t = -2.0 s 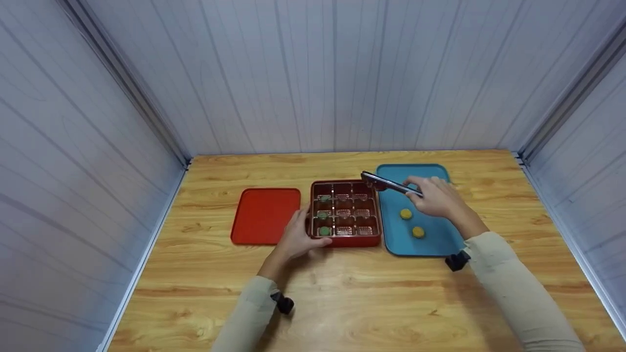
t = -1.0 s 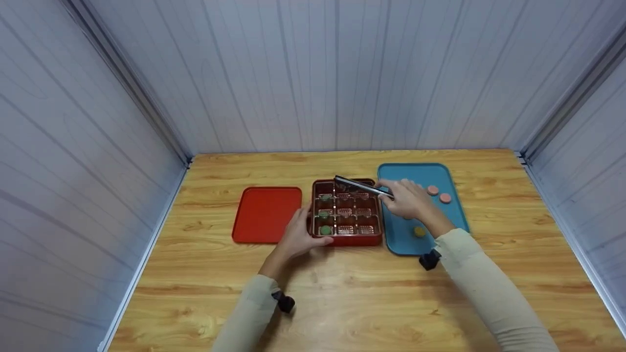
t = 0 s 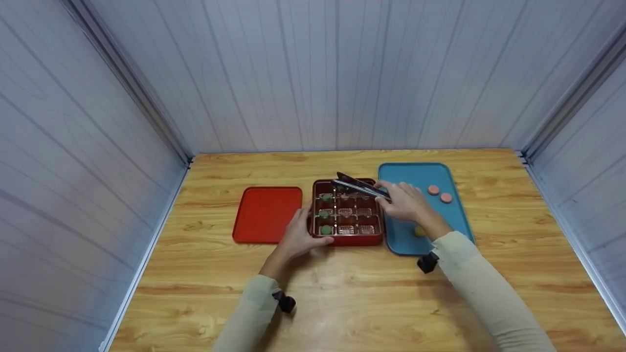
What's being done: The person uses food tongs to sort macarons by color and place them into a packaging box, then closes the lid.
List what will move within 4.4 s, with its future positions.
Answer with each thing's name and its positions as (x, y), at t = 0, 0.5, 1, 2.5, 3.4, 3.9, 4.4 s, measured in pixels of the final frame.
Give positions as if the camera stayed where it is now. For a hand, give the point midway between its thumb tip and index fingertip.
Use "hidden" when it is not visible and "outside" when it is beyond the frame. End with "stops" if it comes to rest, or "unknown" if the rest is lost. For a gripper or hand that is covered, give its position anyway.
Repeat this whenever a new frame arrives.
metal food tongs: (365, 189) (375, 187) (396, 183) (453, 192) (454, 193) (454, 188) (443, 186)
right hand: (371, 191) (381, 190) (404, 187) (459, 196) (461, 199) (460, 195) (451, 192)

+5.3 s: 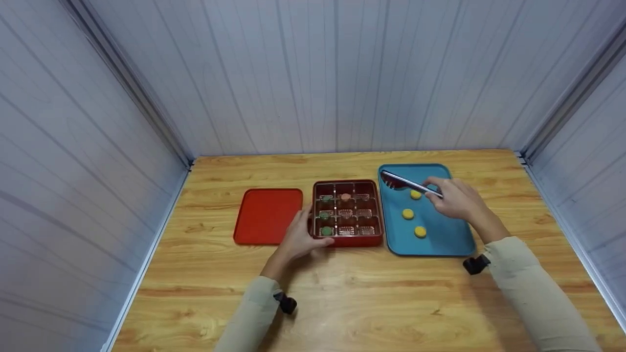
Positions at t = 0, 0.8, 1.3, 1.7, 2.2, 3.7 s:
metal food tongs: (413, 185) (382, 190) (370, 197) (367, 204) (367, 205) (398, 197)
right hand: (420, 190) (390, 194) (378, 199) (374, 206) (373, 206) (406, 201)

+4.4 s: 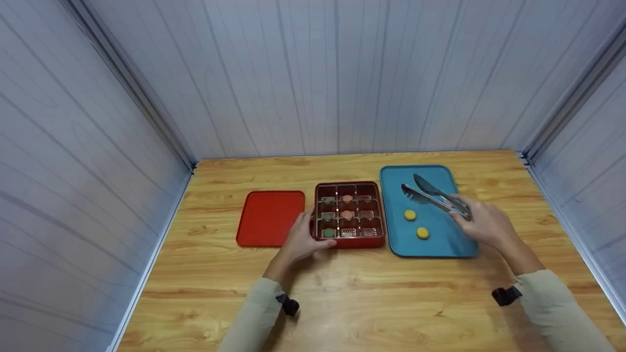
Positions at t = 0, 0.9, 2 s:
metal food tongs: (437, 198) (466, 205) (469, 208)
right hand: (446, 204) (473, 210) (476, 215)

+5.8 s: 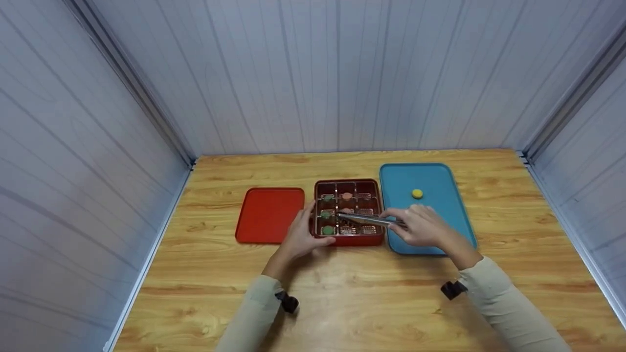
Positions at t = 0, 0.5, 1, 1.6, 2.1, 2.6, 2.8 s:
metal food tongs: (372, 220) (371, 220) (372, 217) (393, 206) (415, 200) (429, 192) (433, 191)
right hand: (380, 220) (380, 221) (380, 218) (401, 210) (423, 203) (437, 197) (441, 196)

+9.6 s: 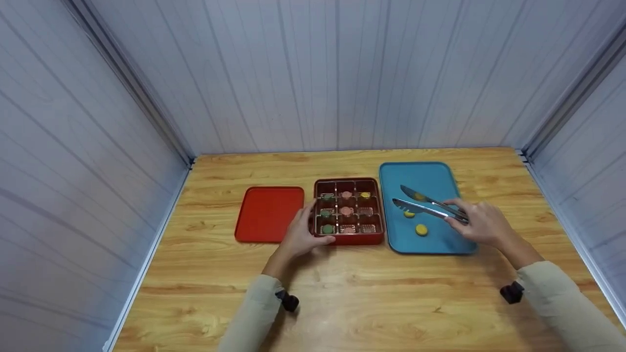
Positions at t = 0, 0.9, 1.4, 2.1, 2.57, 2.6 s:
metal food tongs: (432, 205) (433, 212) (433, 210) (429, 201) (415, 199) (414, 198)
right hand: (440, 211) (441, 216) (443, 214) (439, 205) (424, 202) (423, 201)

